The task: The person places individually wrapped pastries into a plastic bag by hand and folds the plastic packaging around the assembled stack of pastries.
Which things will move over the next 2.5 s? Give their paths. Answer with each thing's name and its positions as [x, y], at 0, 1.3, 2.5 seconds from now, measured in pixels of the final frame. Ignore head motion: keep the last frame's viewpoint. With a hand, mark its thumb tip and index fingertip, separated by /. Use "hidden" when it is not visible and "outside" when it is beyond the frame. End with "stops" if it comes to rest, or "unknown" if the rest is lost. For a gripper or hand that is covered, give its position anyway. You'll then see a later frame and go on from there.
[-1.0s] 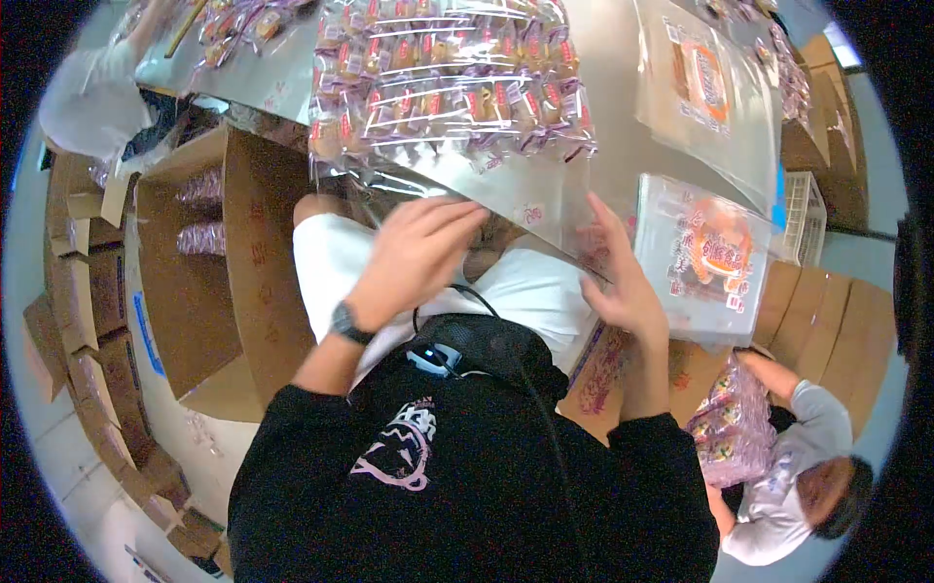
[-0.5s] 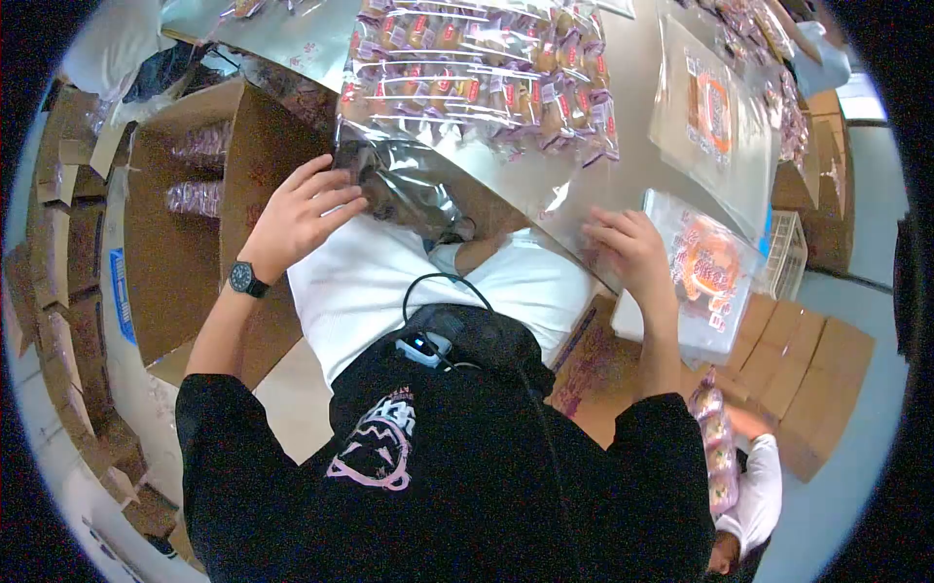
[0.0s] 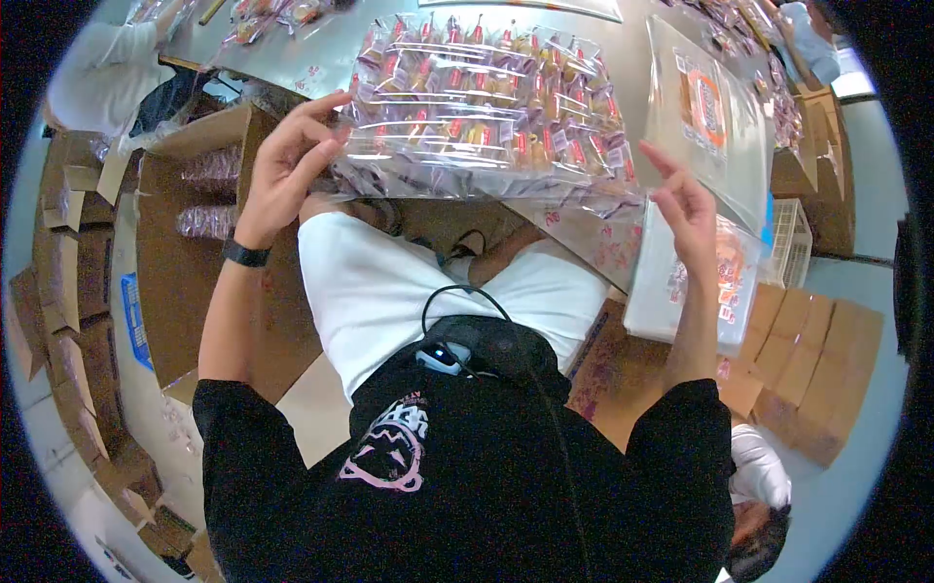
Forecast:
clear plastic bag filled with wrapped pastries: [487, 111] [483, 68] [476, 84]
left hand: [340, 145]/[335, 149] [364, 54]/[373, 51] [351, 75]/[343, 77]
right hand: [653, 191]/[658, 202] [599, 85]/[598, 90] [593, 103]/[600, 122]

